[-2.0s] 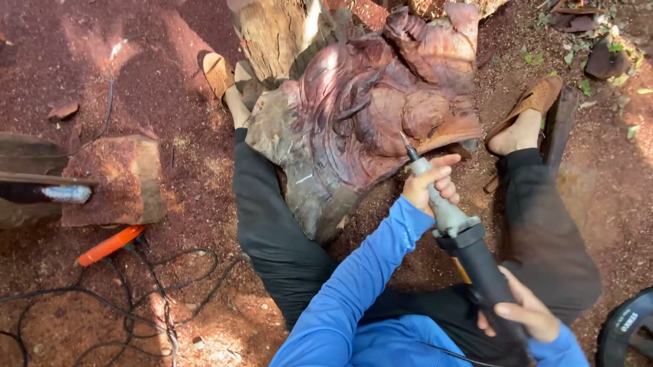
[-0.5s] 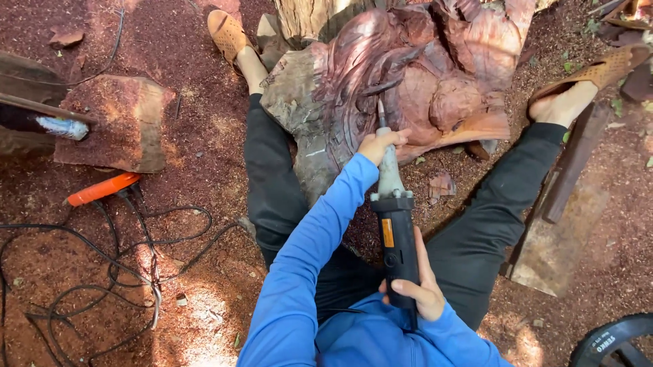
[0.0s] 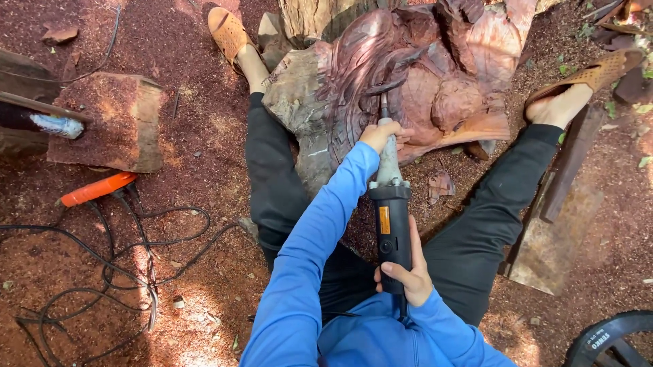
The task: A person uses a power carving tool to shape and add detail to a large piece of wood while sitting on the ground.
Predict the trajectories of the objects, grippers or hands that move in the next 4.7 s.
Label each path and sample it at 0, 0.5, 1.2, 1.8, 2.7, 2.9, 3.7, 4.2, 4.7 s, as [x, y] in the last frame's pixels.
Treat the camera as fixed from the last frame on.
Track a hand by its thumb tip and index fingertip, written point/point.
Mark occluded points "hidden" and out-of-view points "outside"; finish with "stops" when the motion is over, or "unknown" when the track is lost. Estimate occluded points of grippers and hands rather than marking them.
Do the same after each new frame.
black and grey power carving grinder: [391, 200] [390, 200] [392, 200] [396, 201] [408, 197] [412, 196] [420, 192] [424, 191] [426, 194]
left hand: [396, 128]/[403, 131] [396, 129]/[404, 131] [394, 131]/[404, 130] [394, 133]/[404, 132] [402, 125]/[401, 130] [404, 123]/[403, 128] [411, 121]/[407, 125] [415, 117]/[413, 120] [417, 119]/[409, 125]
right hand: [387, 269]/[412, 215] [390, 270]/[413, 214] [394, 271]/[416, 214] [402, 271]/[419, 213] [422, 264]/[435, 204] [428, 264]/[439, 205] [440, 265]/[446, 201] [446, 265]/[449, 200] [449, 266]/[453, 201]

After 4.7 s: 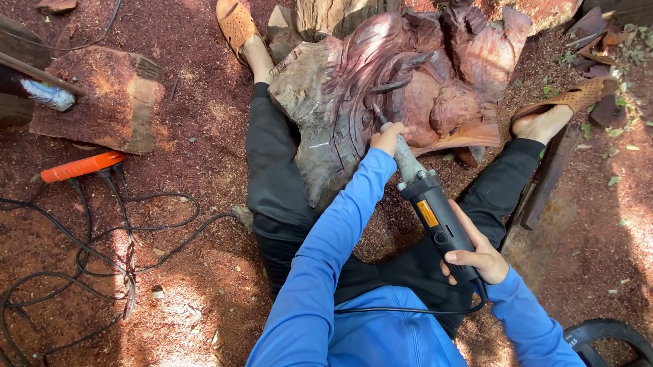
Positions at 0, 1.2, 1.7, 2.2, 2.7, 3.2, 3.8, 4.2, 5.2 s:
black and grey power carving grinder: [422, 193] [415, 198] [417, 199] [429, 221] [418, 212] [420, 213] [421, 212] [421, 216] [417, 217]
left hand: [417, 123]/[407, 130] [412, 134]/[402, 134] [400, 143]/[399, 142] [413, 157]/[421, 149] [401, 150]/[406, 151] [402, 151]/[414, 149] [402, 153]/[400, 151] [397, 158]/[394, 158] [399, 155]/[395, 156]
right hand: [445, 258]/[451, 197] [429, 265]/[444, 209] [431, 265]/[442, 218] [443, 294]/[457, 234] [429, 281]/[443, 222] [435, 284]/[446, 220] [438, 285]/[446, 220] [443, 290]/[450, 224] [431, 294]/[444, 228]

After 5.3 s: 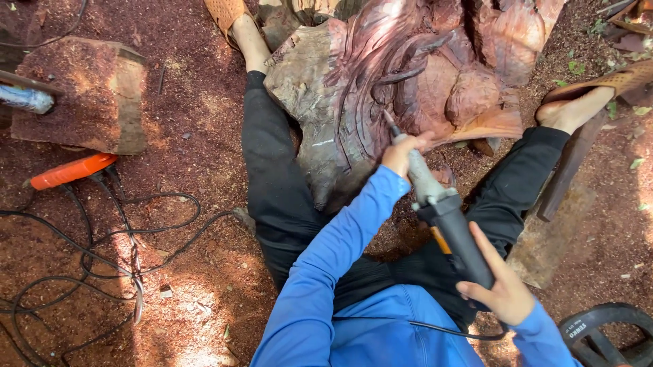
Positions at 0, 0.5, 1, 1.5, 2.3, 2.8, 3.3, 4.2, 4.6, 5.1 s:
black and grey power carving grinder: [442, 212] [451, 219] [446, 222] [426, 210] [423, 207] [423, 207] [423, 206] [425, 218] [416, 211] [415, 210]
left hand: [419, 143]/[424, 139] [419, 156]/[426, 146] [424, 151]/[428, 145] [415, 139]/[416, 140] [403, 139]/[406, 139] [403, 140]/[402, 140] [401, 139]/[403, 138] [410, 145]/[415, 143] [403, 140]/[406, 140] [402, 140]/[406, 141]
right hand: [463, 294]/[471, 224] [485, 290]/[483, 227] [468, 299]/[476, 229] [441, 287]/[456, 221] [439, 284]/[452, 217] [441, 283]/[451, 217] [441, 279]/[452, 216] [444, 295]/[456, 228] [429, 289]/[446, 223] [430, 288]/[445, 220]

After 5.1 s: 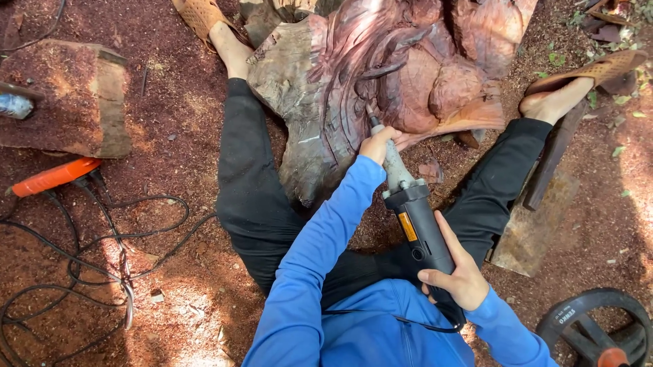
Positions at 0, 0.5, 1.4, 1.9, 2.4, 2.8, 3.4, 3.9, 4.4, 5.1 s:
black and grey power carving grinder: [408, 202] [406, 203] [405, 205] [406, 206] [409, 206] [418, 208] [403, 186] [416, 183] [437, 177] [440, 159]
left hand: [394, 133]/[398, 135] [391, 135]/[392, 135] [389, 139]/[390, 138] [386, 139]/[388, 138] [386, 141]/[390, 139] [408, 133]/[417, 131] [399, 117]/[405, 118] [407, 110]/[410, 114] [419, 106]/[419, 110] [414, 93]/[414, 99]
right hand: [424, 278]/[438, 211] [426, 281]/[435, 213] [426, 287]/[434, 216] [430, 285]/[436, 214] [439, 283]/[443, 212] [434, 284]/[448, 218] [409, 260]/[430, 199] [427, 256]/[444, 193] [460, 247]/[465, 185] [468, 227]/[473, 165]

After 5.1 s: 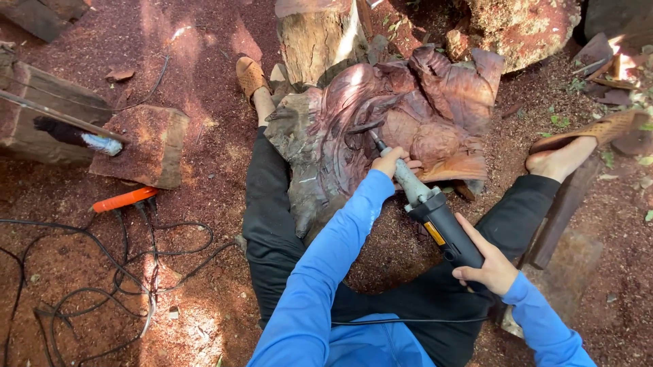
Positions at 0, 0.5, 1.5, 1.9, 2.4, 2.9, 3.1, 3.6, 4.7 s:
left hand: [406, 152]/[408, 158] [421, 149]/[415, 155] stops
right hand: [453, 276]/[457, 215] [451, 277]/[456, 218] [446, 276]/[455, 218] [442, 275]/[452, 217] [434, 274]/[448, 215] [430, 276]/[449, 217] [429, 277]/[448, 216] [425, 276]/[446, 218] [422, 274]/[444, 215]

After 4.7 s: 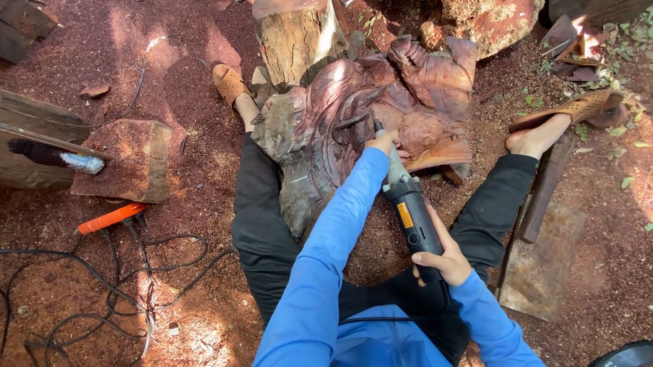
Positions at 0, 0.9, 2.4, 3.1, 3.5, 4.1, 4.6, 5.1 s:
black and grey power carving grinder: [404, 194] [406, 196] [417, 197] [427, 200] [427, 196] [433, 198] [435, 205] [428, 214]
left hand: [401, 139]/[400, 144] [399, 139]/[400, 142] [403, 142]/[404, 147] [403, 148]/[406, 152] [402, 145]/[404, 150] [404, 150]/[405, 154] [405, 155]/[406, 160] [407, 160]/[385, 169]
right hand: [411, 260]/[427, 200] [414, 263]/[429, 203] [430, 263]/[441, 202] [457, 266]/[456, 204] [465, 266]/[455, 199] [475, 266]/[460, 199] [477, 273]/[463, 207] [451, 264]/[454, 220]

